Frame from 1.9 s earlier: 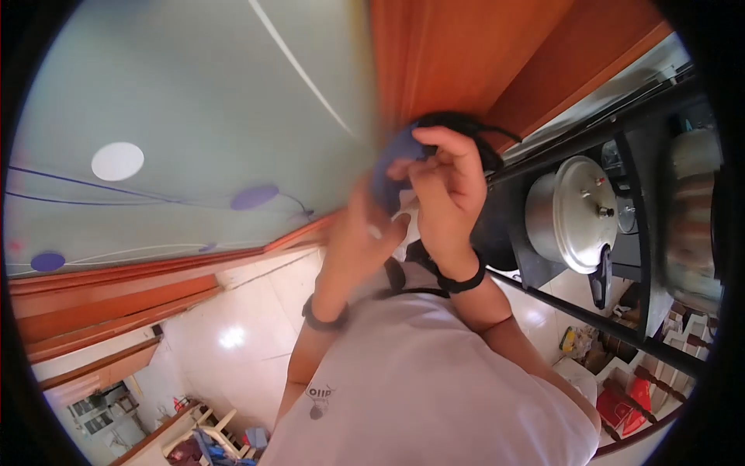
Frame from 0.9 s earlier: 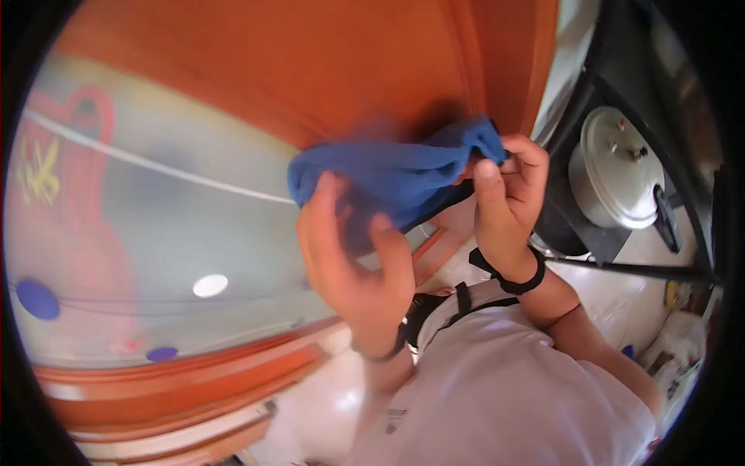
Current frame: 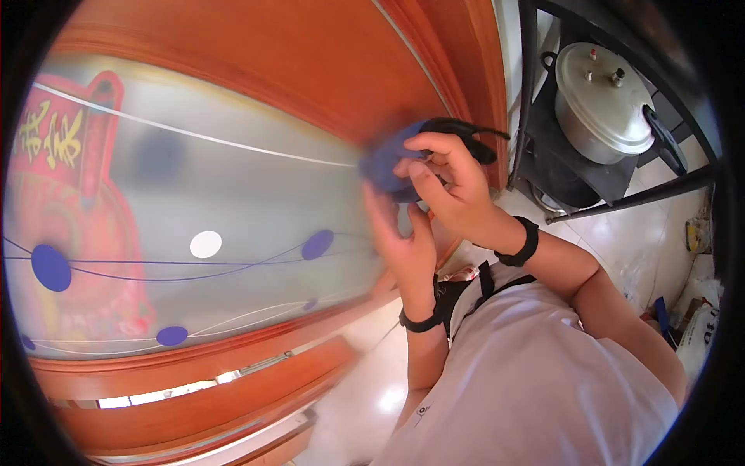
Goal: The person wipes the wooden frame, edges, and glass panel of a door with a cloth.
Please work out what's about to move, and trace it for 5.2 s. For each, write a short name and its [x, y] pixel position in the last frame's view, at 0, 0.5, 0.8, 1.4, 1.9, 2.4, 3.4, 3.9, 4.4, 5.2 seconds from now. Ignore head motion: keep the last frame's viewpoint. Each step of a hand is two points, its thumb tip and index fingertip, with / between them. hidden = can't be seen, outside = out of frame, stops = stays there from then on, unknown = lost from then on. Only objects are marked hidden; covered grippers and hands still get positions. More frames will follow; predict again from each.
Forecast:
blue cloth with black trim: [396, 161] [388, 222] [414, 243] [361, 222] [417, 321] [372, 204] [303, 96] [343, 107] [352, 106] [396, 117]
left hand: [408, 204]/[364, 182] [358, 253]/[326, 239] [350, 267]/[336, 251] [369, 290]/[344, 278] [404, 338]/[392, 333] [376, 257]/[328, 235] [359, 155]/[260, 134] [391, 172]/[288, 157] [395, 169]/[319, 155] [421, 161]/[398, 135]
right hand: [415, 173]/[408, 148] [436, 224]/[434, 198] [472, 233]/[477, 198] [399, 202]/[390, 148] [444, 315]/[436, 295] [417, 218]/[404, 176] [333, 141]/[320, 90] [379, 159]/[361, 112] [394, 142]/[366, 106] [392, 158]/[388, 113]

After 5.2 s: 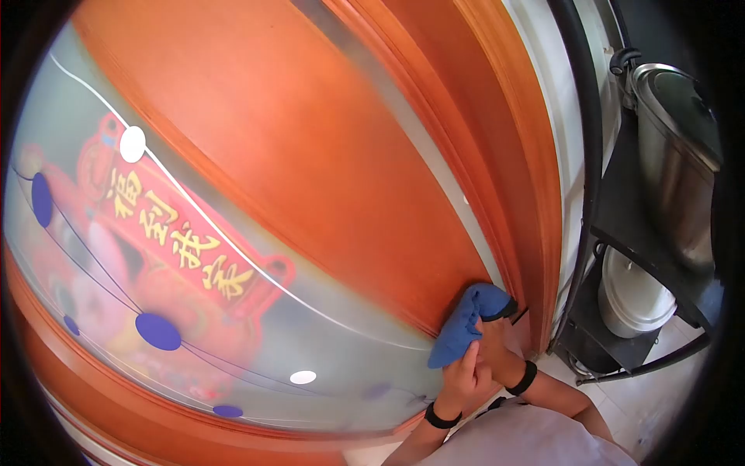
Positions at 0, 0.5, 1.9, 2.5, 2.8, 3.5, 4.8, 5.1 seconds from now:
blue cloth with black trim: [468, 319] [476, 318] [443, 325] [429, 317] [437, 321] [444, 318] [450, 326] [426, 307]
left hand: [476, 355]/[466, 340] [472, 366]/[446, 343] [443, 374]/[409, 349] [435, 374]/[390, 347] [439, 370]/[407, 347] [445, 362]/[423, 338] [451, 366]/[431, 341] [442, 366]/[398, 335]
right hand: [455, 347]/[462, 312] [476, 341]/[475, 317] [453, 363]/[457, 327] [447, 349]/[443, 316] [449, 354]/[448, 319] [447, 358]/[445, 322] [455, 358]/[448, 323] [436, 350]/[429, 313]

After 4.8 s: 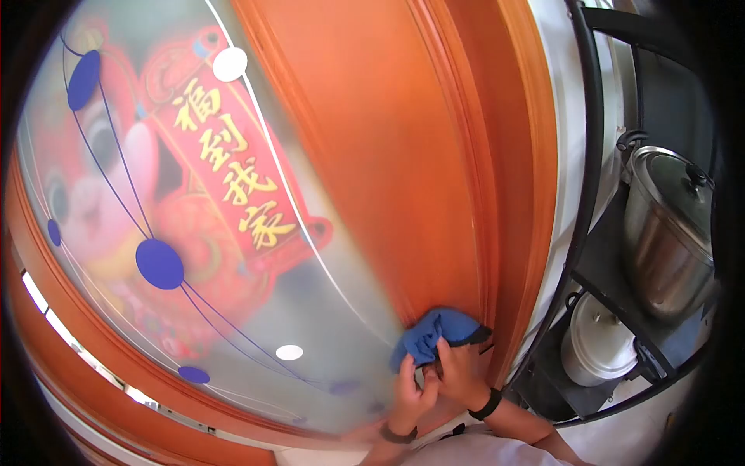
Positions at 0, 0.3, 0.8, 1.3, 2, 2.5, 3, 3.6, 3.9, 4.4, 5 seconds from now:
blue cloth with black trim: [435, 334] [426, 306] [432, 302] [439, 321] [445, 333] [444, 326] [440, 326] [444, 339] [443, 334] [453, 343] [461, 337]
left hand: [430, 372]/[416, 345] [430, 364]/[396, 328] [432, 360]/[406, 325] [436, 367]/[416, 337] [438, 372]/[428, 352] [439, 374]/[424, 353] [433, 370]/[422, 351] [442, 377]/[430, 358] [440, 374]/[427, 351] [456, 379]/[446, 362] [450, 387]/[432, 359]
right hand: [431, 367]/[435, 331] [426, 349]/[431, 310] [424, 341]/[424, 311] [430, 352]/[429, 324] [435, 363]/[434, 337] [434, 365]/[439, 334] [427, 363]/[434, 330] [429, 363]/[433, 330] [430, 364]/[437, 335] [441, 366]/[448, 338] [477, 355]/[483, 328]

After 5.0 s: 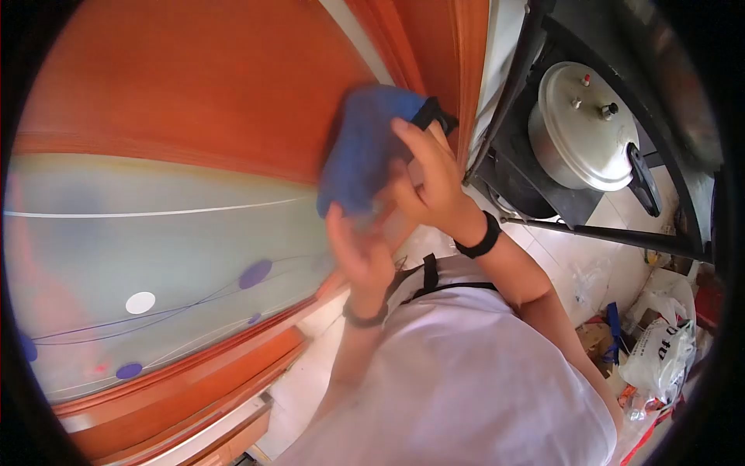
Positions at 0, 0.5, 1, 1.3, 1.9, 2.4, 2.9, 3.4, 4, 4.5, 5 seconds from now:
blue cloth with black trim: [367, 146] [380, 140] [395, 142] [399, 145] [400, 135] [410, 157] [420, 170] [426, 170] [428, 173] [425, 191] [421, 188]
left hand: [382, 229]/[335, 195] [385, 218]/[367, 185] [405, 215]/[383, 174] [404, 218]/[373, 180] [416, 186]/[398, 173] [413, 195]/[402, 199] [417, 207]/[411, 202] [425, 208]/[417, 206] [420, 205]/[412, 203] [411, 222]/[402, 211] [405, 225]/[398, 214]
right hand: [405, 169]/[397, 124] [372, 170]/[385, 110] [389, 173]/[413, 116] [401, 170]/[417, 119] [411, 161]/[409, 114] [423, 165]/[411, 129] [426, 173]/[424, 148] [430, 176]/[432, 154] [434, 176]/[439, 164] [436, 184]/[436, 168] [437, 176]/[440, 165]

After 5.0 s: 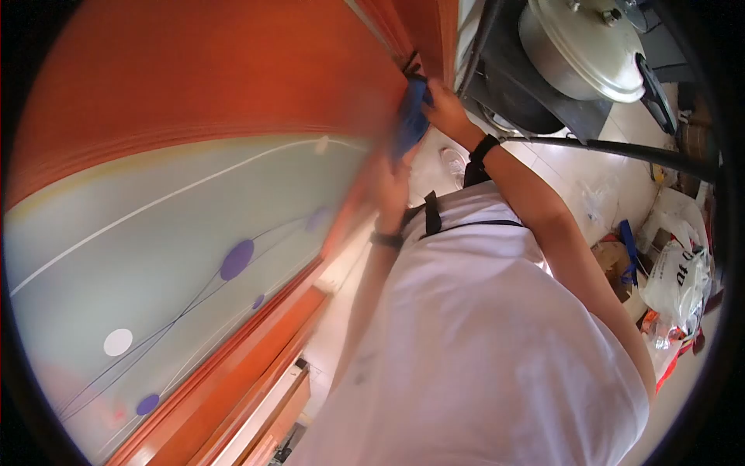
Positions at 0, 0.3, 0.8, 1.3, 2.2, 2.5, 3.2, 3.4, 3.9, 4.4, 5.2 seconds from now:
blue cloth with black trim: [411, 114] [410, 113] [416, 122] [412, 120] [401, 115] [406, 117] [404, 112] [407, 117] [396, 124] [380, 113] [382, 111]
left hand: [402, 159]/[390, 149] [400, 156]/[393, 148] [405, 153]/[405, 145] [403, 157]/[404, 151] [400, 152]/[404, 157] [399, 152]/[405, 159] [399, 147]/[405, 155] [402, 155]/[402, 155] [402, 174]/[407, 171] [390, 174]/[388, 163] [387, 163]/[388, 166]
right hand: [427, 99]/[428, 86] [422, 99]/[418, 84] [421, 102]/[423, 84] [415, 91]/[414, 74] [407, 84]/[407, 67] [413, 89]/[411, 70] [409, 78]/[405, 58] [411, 84]/[409, 59] [406, 89]/[406, 59] [392, 90]/[398, 54] [389, 80]/[393, 43]

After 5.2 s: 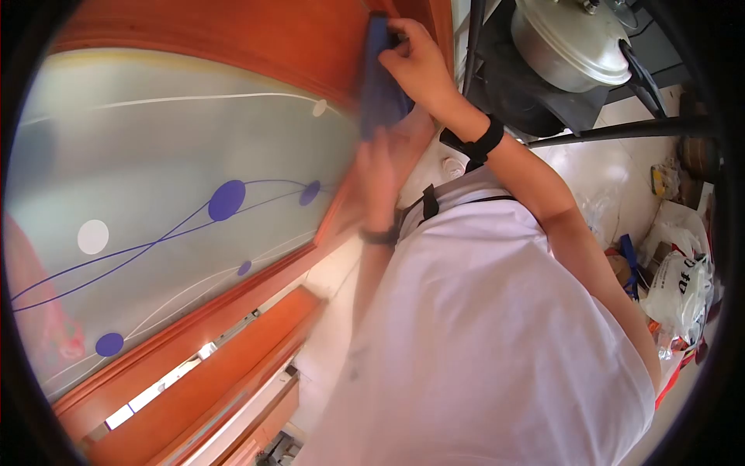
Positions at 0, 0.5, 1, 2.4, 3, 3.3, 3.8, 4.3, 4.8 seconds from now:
blue cloth with black trim: [381, 84] [369, 72] [372, 70] [295, 125] [250, 166] [284, 162] [313, 148] [212, 313] [203, 348]
left hand: [384, 135]/[385, 141] [359, 125]/[363, 124] [363, 121]/[364, 116] [313, 148]/[291, 133] [273, 188]/[249, 170] [299, 185]/[275, 172] [318, 171]/[298, 160] [243, 338]/[236, 329] [219, 373]/[210, 365]
right hand: [386, 54]/[392, 23] [389, 44]/[385, 13] [394, 40]/[389, 13] [313, 105]/[281, 95] [278, 165]/[245, 143] [304, 154]/[272, 144] [336, 139]/[309, 131] [207, 302]/[172, 287] [219, 338]/[184, 326]

